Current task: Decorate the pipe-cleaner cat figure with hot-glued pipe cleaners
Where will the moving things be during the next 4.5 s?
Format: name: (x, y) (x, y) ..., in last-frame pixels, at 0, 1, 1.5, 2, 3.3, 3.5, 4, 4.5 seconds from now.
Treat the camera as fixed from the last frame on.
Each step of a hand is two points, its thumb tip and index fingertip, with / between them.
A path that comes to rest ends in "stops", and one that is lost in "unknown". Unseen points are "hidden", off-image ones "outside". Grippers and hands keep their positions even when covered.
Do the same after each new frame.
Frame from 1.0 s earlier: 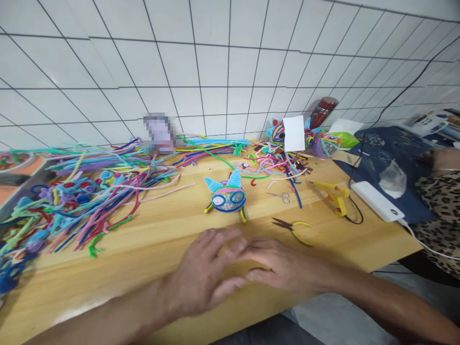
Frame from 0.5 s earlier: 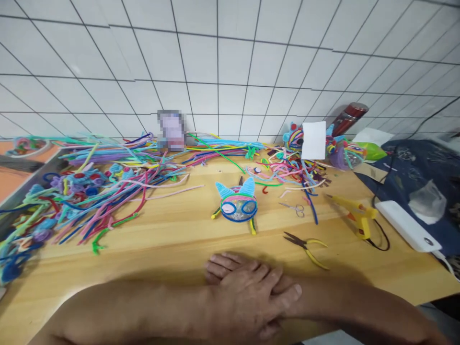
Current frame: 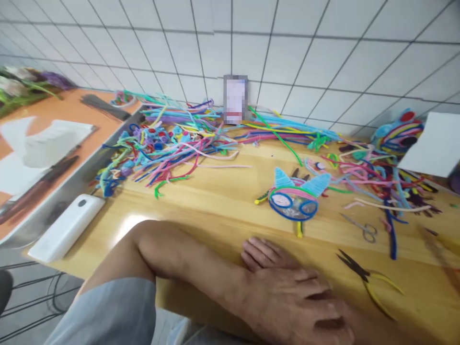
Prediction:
left hand: (327, 314)/(335, 317) (286, 259)/(283, 263) (286, 256)/(286, 260) (282, 258)/(281, 260) (287, 260)/(287, 257) (288, 264)/(289, 257) (281, 276)/(275, 279) (277, 280)/(279, 287)
right hand: (257, 267)/(237, 254) (329, 245)/(317, 247) (316, 245)/(312, 251) (313, 244)/(310, 250) (307, 246)/(305, 252) stops

